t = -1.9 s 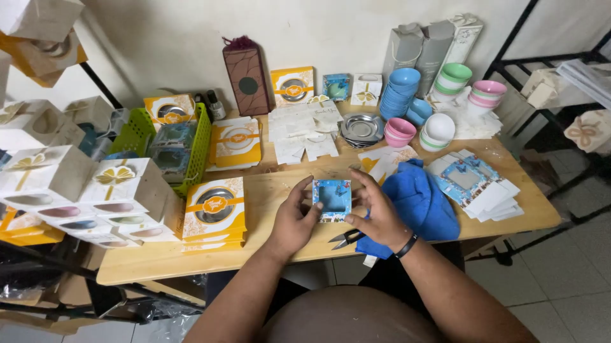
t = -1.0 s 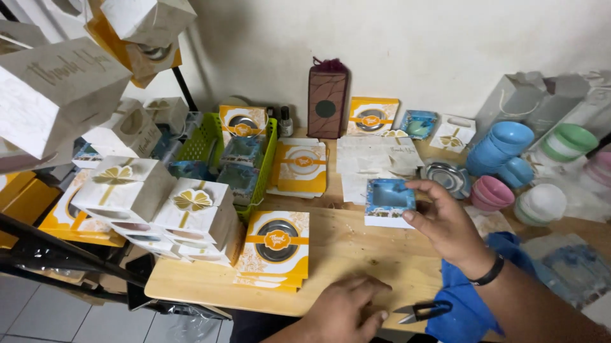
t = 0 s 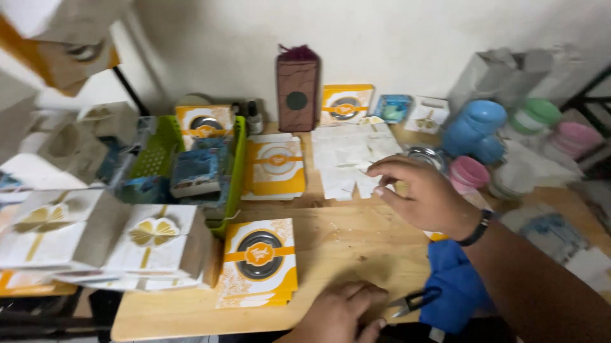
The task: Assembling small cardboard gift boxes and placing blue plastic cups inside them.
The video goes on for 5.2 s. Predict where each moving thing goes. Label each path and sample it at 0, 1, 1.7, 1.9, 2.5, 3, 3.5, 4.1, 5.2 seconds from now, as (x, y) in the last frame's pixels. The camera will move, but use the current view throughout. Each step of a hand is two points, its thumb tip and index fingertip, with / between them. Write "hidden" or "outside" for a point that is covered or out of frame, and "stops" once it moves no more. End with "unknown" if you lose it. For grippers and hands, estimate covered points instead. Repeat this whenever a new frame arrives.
orange and white thank-you box: (458, 208) (458, 208) (458, 208) (458, 208) (462, 210) (466, 210) (464, 211) (481, 207) (391, 259)
black thread snips: (413, 302) (413, 302) (413, 302) (413, 302) (413, 302) (413, 302) (417, 308) (423, 310) (454, 238)
left hand: (383, 323)/(386, 292) (403, 221)/(405, 193) (367, 148)/(369, 123) (448, 185)/(435, 169) (439, 201)/(432, 195) (448, 228)/(425, 205) (457, 239)/(428, 213) (456, 199)/(450, 206) (350, 224)/(345, 215)
right hand: (378, 187)/(370, 176) (470, 298)/(464, 289) (462, 287)/(456, 277) (467, 285)/(461, 277) (445, 326)/(440, 287) (461, 291)/(457, 265) (435, 321)/(438, 304) (439, 321)/(446, 308) (423, 267)/(422, 229)

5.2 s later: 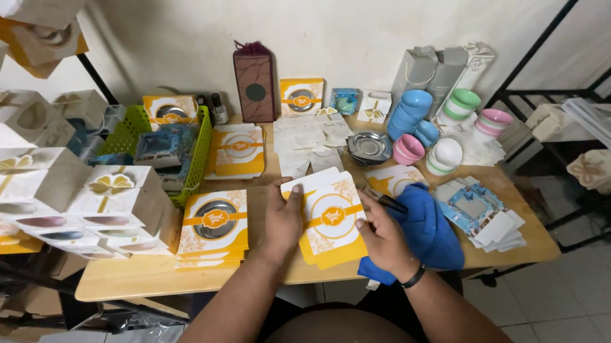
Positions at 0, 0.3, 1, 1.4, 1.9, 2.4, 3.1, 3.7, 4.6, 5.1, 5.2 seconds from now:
orange and white thank-you box: (330, 216) (332, 211) (334, 217) (341, 224) (346, 215) (345, 227) (355, 203) (365, 203) (349, 213) (351, 223) (350, 226)
left hand: (295, 186)/(292, 181) (314, 199)/(304, 177) (318, 205)/(305, 197) (335, 218)/(313, 177) (334, 214)/(331, 190) (315, 200)/(320, 211) (335, 207)/(330, 221) (325, 206)/(319, 226) (316, 214)/(330, 222) (329, 224)/(333, 219) (326, 223)/(334, 219)
right hand: (357, 221)/(355, 188) (359, 216)/(360, 189) (370, 206)/(363, 187) (355, 215)/(350, 189) (363, 210)/(359, 196) (367, 203)/(361, 212) (376, 200)/(366, 204) (389, 199)/(386, 212) (374, 208)/(362, 195) (372, 217)/(357, 227) (381, 207)/(361, 215)

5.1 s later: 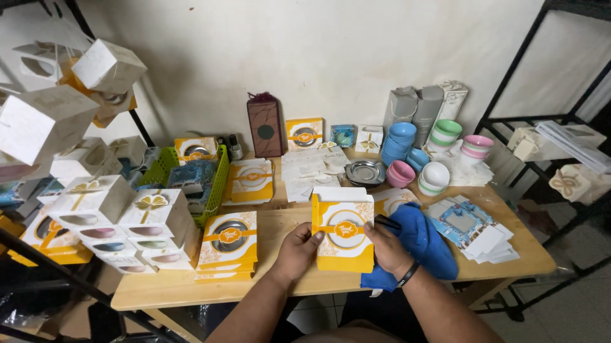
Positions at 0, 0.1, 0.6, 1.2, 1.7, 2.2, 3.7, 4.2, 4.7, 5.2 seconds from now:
orange and white thank-you box: (344, 230) (342, 231) (342, 243) (349, 239) (335, 237) (337, 248) (349, 264) (348, 268) (338, 262) (344, 264)
left hand: (327, 234)/(331, 231) (324, 232)/(331, 230) (318, 234)/(301, 205) (307, 249)/(301, 206) (324, 240)/(321, 239) (327, 246)/(321, 226) (313, 232)/(313, 233) (312, 229)/(315, 236) (310, 226)/(320, 223) (332, 229)/(332, 225)
right hand: (362, 225)/(350, 235) (369, 216)/(352, 223) (363, 228)/(363, 199) (368, 221)/(362, 201) (389, 249)/(386, 211) (358, 250)/(369, 210) (371, 219)/(368, 226) (371, 231)/(357, 224) (369, 228)/(359, 230) (356, 228)/(352, 216)

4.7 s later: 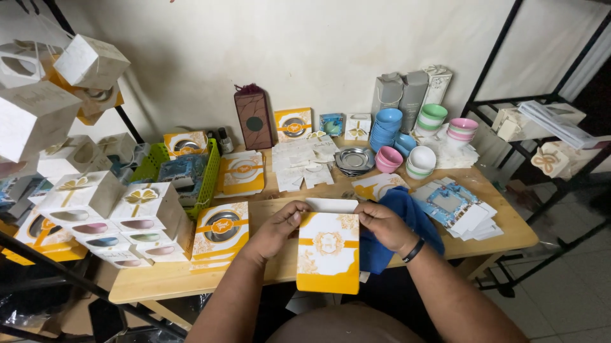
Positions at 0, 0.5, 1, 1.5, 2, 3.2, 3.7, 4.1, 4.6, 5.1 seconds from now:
orange and white thank-you box: (328, 246) (334, 247) (339, 257) (337, 260) (339, 256) (339, 225) (342, 229) (340, 249) (341, 272) (341, 280)
left hand: (300, 213)/(310, 209) (322, 215)/(322, 210) (325, 220)/(329, 213) (330, 226)/(331, 224) (316, 219)/(316, 222) (360, 258)/(321, 199) (359, 263)/(333, 209) (330, 228)/(339, 216) (321, 237)/(339, 236) (316, 242)/(330, 239)
right hand: (357, 212)/(348, 214) (345, 212)/(341, 201) (347, 213)/(342, 208) (346, 219)/(342, 217) (345, 215)/(342, 222) (352, 213)/(345, 196) (351, 222)/(343, 201) (357, 219)/(344, 207) (359, 240)/(342, 226) (365, 248)/(350, 243)

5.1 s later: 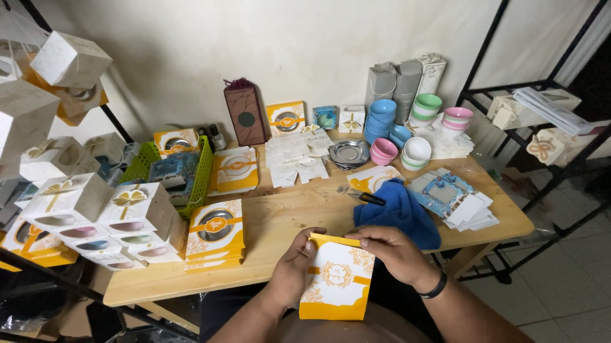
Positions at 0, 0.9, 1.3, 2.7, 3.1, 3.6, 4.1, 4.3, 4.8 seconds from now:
left hand: (311, 238)/(325, 234) (314, 271)/(330, 233) (344, 317)/(338, 219) (321, 250)/(319, 252) (320, 248)/(329, 243) (318, 247)/(312, 219) (317, 247)/(322, 240) (329, 260)/(332, 243) (329, 265)/(326, 239)
right hand: (360, 242)/(346, 238) (363, 232)/(357, 229) (353, 231)/(352, 243) (361, 239)/(356, 247) (361, 244)/(359, 232) (362, 243)/(359, 235) (361, 243)/(358, 239) (358, 245)/(351, 237) (347, 267)/(339, 239)

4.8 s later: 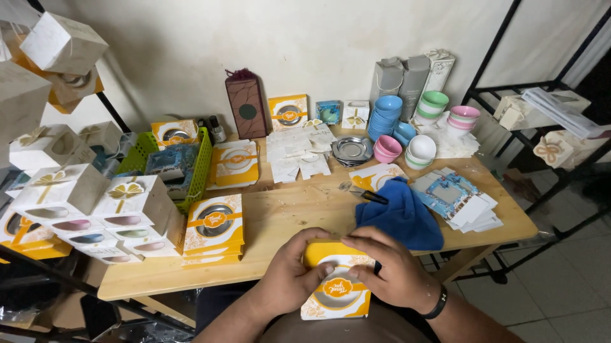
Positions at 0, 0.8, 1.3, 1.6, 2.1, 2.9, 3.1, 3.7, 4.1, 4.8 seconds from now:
orange and white thank-you box: (338, 281) (341, 280) (340, 278) (349, 270) (353, 274) (352, 275) (352, 275) (351, 275) (349, 269) (346, 296)
left hand: (332, 264)/(330, 238) (335, 265)/(333, 243) (335, 255)/(335, 233) (330, 243)/(341, 230) (342, 244)/(343, 242) (344, 256)/(346, 243) (341, 248)/(347, 245) (331, 249)/(334, 251) (322, 265)/(334, 230) (318, 326)/(365, 255)
right hand: (350, 267)/(343, 238) (352, 263)/(345, 240) (351, 260)/(348, 240) (356, 242)/(350, 222) (356, 238)/(355, 235) (354, 256)/(349, 240) (355, 253)/(348, 242) (358, 250)/(352, 243) (363, 251)/(357, 244) (369, 270)/(349, 267)

